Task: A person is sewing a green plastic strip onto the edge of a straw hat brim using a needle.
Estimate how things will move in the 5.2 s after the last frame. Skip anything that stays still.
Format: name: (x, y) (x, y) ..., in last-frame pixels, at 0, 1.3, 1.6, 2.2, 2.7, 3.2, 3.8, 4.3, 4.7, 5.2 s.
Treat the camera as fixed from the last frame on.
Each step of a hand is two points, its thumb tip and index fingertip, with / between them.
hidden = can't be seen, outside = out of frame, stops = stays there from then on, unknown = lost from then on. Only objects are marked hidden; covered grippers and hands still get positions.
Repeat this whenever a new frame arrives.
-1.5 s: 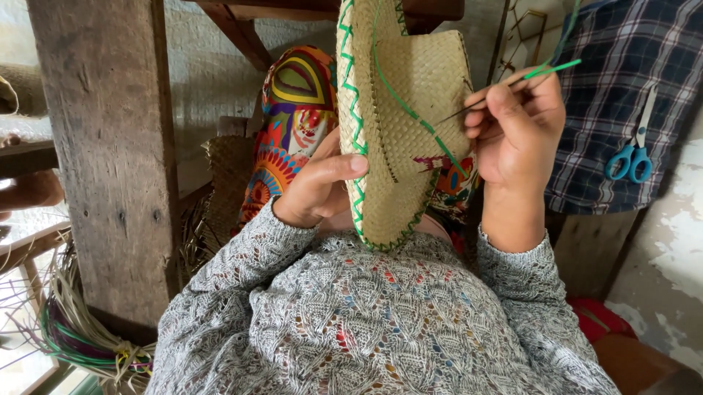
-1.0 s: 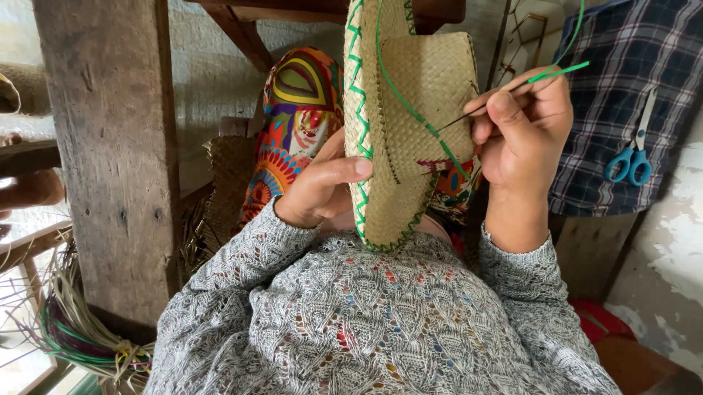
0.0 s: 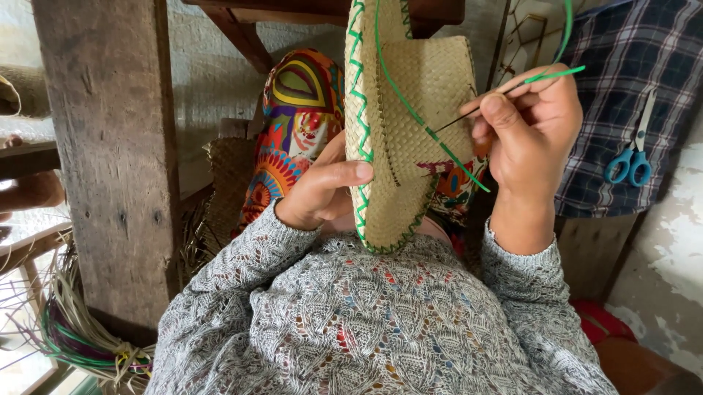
long metal needle: (468, 114) (471, 115) (469, 113) (466, 119) (462, 115) (464, 117) (445, 124) (438, 122) (434, 116) (434, 118)
left hand: (371, 170)/(389, 123) (373, 188)/(394, 134) (371, 190)/(397, 144) (375, 193)/(400, 133) (374, 189)/(402, 135) (378, 193)/(408, 132) (374, 185)/(395, 125) (379, 176)/(400, 124) (381, 167)/(395, 114) (381, 173)/(398, 118)
right hand: (489, 93)/(510, 95) (512, 80)/(533, 81) (502, 82)/(525, 78) (496, 88)/(516, 76) (492, 80)/(513, 75) (494, 82)/(517, 72) (467, 94)/(488, 87) (456, 95)/(478, 91) (458, 87)/(479, 88) (450, 80)/(473, 77)

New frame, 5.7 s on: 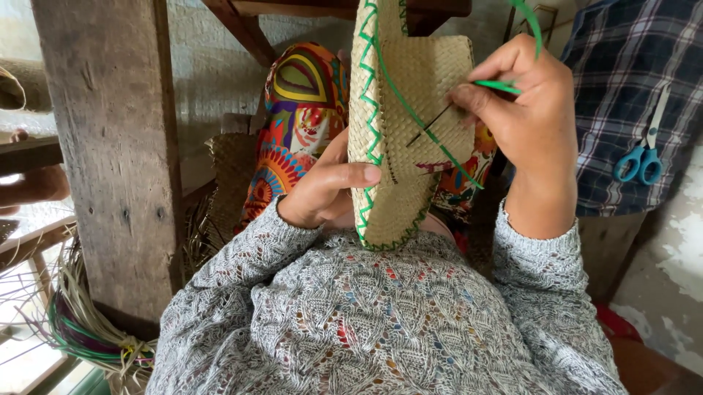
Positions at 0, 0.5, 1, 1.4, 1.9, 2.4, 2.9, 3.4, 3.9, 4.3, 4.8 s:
long metal needle: (436, 120) (439, 112) (437, 114) (436, 115) (447, 108) (442, 114) (445, 107) (438, 120) (449, 117) (448, 119) (450, 125)
left hand: (379, 172)/(392, 119) (374, 176)/(390, 126) (370, 179)/(391, 131) (370, 178)/(389, 128) (372, 180)/(390, 129) (379, 178)/(398, 126) (375, 173)/(392, 123) (374, 177)/(384, 122) (378, 184)/(395, 127) (375, 186)/(396, 137) (374, 189)/(394, 137)
right hand: (450, 84)/(475, 87) (458, 65)/(476, 68) (456, 75)/(468, 72) (456, 77)/(467, 79) (478, 63)/(484, 69) (461, 76)/(488, 66) (471, 70)/(494, 77) (460, 86)/(480, 93) (474, 75)/(484, 70) (468, 77)/(496, 91) (476, 83)/(499, 93)

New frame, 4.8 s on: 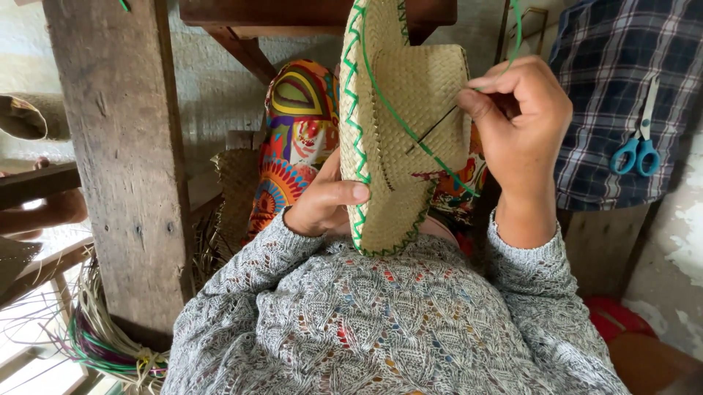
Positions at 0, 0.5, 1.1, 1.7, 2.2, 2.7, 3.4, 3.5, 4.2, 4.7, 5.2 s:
woven straw hat: (395, 120) (393, 120) (392, 119) (390, 117) (377, 103) (371, 94) (382, 94) (397, 98) (404, 107) (402, 114) (399, 120)
long metal needle: (435, 125) (433, 123) (417, 144) (416, 139) (394, 135) (410, 128) (407, 142) (410, 151) stops
green plastic strip: (409, 129) (408, 128) (404, 127) (404, 123) (375, 98) (421, 85) (434, 56) outside (536, 36) (559, 48) (568, 110)
left hand: (366, 191)/(385, 140) (365, 197)/(386, 147) (364, 198)/(383, 146) (364, 193)/(387, 144) (353, 182)/(384, 133) (382, 229)/(394, 187) (382, 213)/(391, 143) (371, 202)/(396, 140) (368, 170)/(395, 99) (368, 166)/(411, 118) (373, 158)/(395, 107)
right hand: (457, 84)/(479, 92) (449, 83)/(465, 88) (434, 104)/(453, 112) (434, 95)/(455, 99) (476, 99)/(500, 92) (385, 170)/(398, 168) (411, 178)/(411, 174) (496, 158)/(489, 153) (431, 128)/(422, 107) (401, 83)/(406, 74) (417, 108)/(412, 112)

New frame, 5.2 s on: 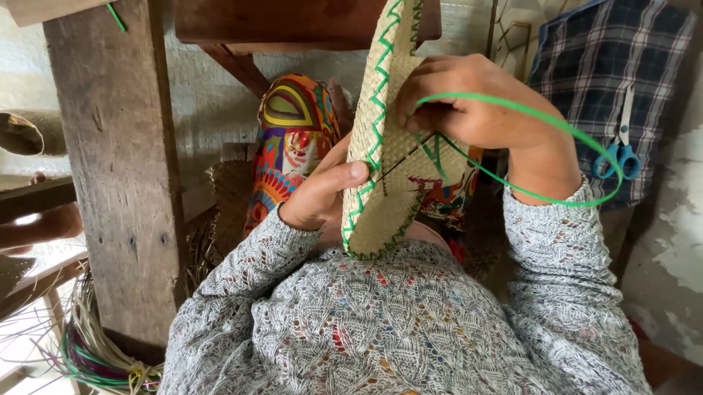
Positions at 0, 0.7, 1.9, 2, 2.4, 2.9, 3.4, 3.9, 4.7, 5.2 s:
woven straw hat: (390, 132) (392, 137) (389, 140) (390, 139) (390, 140) (390, 139) (390, 139) (392, 121) (343, 96) (340, 95)
long metal needle: (404, 158) (403, 156) (404, 154) (404, 154) (405, 154) (405, 154) (405, 154) (400, 148) (384, 140) (397, 133)
green plastic strip: (549, 120) (545, 144) (547, 128) (548, 125) (548, 115) (548, 112) (550, 107) (567, 47) (551, 143) (564, 155)
left hand: (366, 168)/(387, 119) (366, 164)/(386, 119) (370, 162)/(388, 119) (370, 162)/(388, 118) (371, 163)/(388, 119) (371, 163)/(388, 119) (371, 163)/(391, 118) (362, 171)/(380, 121) (365, 225)/(369, 179) (383, 231)/(384, 183)
right hand: (407, 119)/(402, 123) (403, 126)/(401, 124) (405, 125)/(403, 125) (405, 125)/(404, 125) (404, 125)/(401, 126) (404, 124)/(402, 125) (403, 123)/(398, 124) (421, 112)/(422, 74) (428, 171)/(422, 131) (393, 161)/(396, 164)

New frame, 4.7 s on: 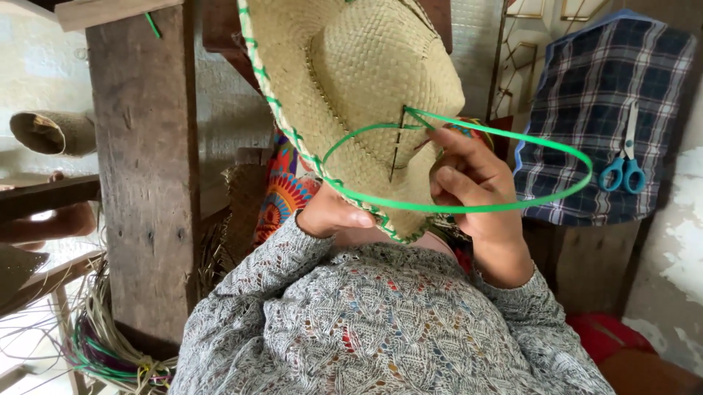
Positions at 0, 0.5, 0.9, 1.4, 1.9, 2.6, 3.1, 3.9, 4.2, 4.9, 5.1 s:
woven straw hat: (360, 101) (358, 99) (359, 99) (368, 102) (346, 105) (326, 96) (298, 91) (337, 103) (329, 100) (356, 112) (362, 118)
long metal needle: (398, 144) (411, 137) (412, 135) hidden hidden hidden hidden hidden hidden hidden hidden
green plastic strip: (560, 148) (573, 160) (572, 148) (471, 83) (398, 102) (384, 89) (306, 67) (412, 237) (386, 197) (457, 302) (498, 272)
left hand: (376, 225)/(382, 180) (394, 231)/(397, 184) (395, 227)/(398, 188) (403, 238)/(400, 209) (399, 225)/(402, 192) (393, 218)/(398, 147) (297, 200)/(356, 187) (355, 226)/(369, 226) (361, 229)/(373, 228) (380, 240)/(389, 210) (385, 241)/(395, 211)
right hand: (440, 173)/(436, 135) (406, 164)/(409, 167) (408, 169)/(412, 168) (397, 207)/(396, 198) (409, 181)/(408, 182) (401, 167)/(390, 168) (424, 215)/(414, 217) (410, 165)/(389, 165) (407, 205)/(393, 198) (417, 179)/(423, 170) (403, 184)/(412, 167)

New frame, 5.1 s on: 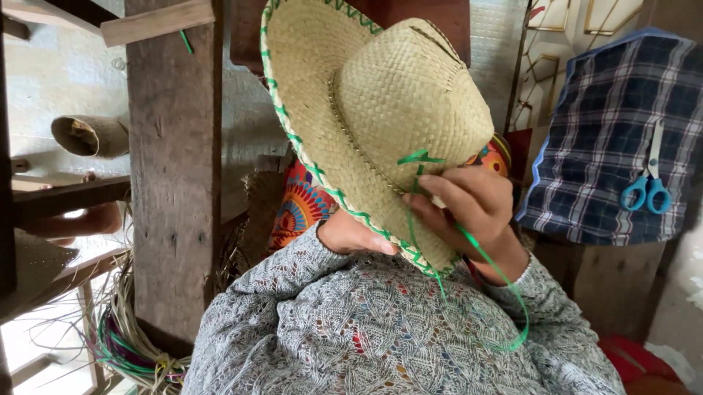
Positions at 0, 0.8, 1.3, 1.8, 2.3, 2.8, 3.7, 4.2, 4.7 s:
woven straw hat: (376, 126) (373, 122) (380, 126) (379, 126) (387, 128) (379, 128) (365, 127) (380, 136) (407, 132)
green plastic strip: (505, 281) (526, 318) (430, 261) (436, 271) (445, 290) (455, 300) (486, 263) (387, 253) (396, 245)
left hand: (396, 247)/(406, 218) (401, 250)/(406, 227) (410, 252)/(414, 229) (408, 252)/(412, 229) (411, 254)/(416, 230) (405, 252)/(416, 216) (392, 239)/(403, 202) (312, 154)/(301, 160) (389, 144)/(387, 136)
right hand: (414, 191)/(423, 175) (415, 236)/(406, 235) (435, 204)/(418, 202) (418, 221)/(407, 215) (460, 165)/(449, 163) (458, 218)/(458, 229) (404, 192)/(407, 196) (391, 190)/(395, 192) (396, 184)/(388, 179)

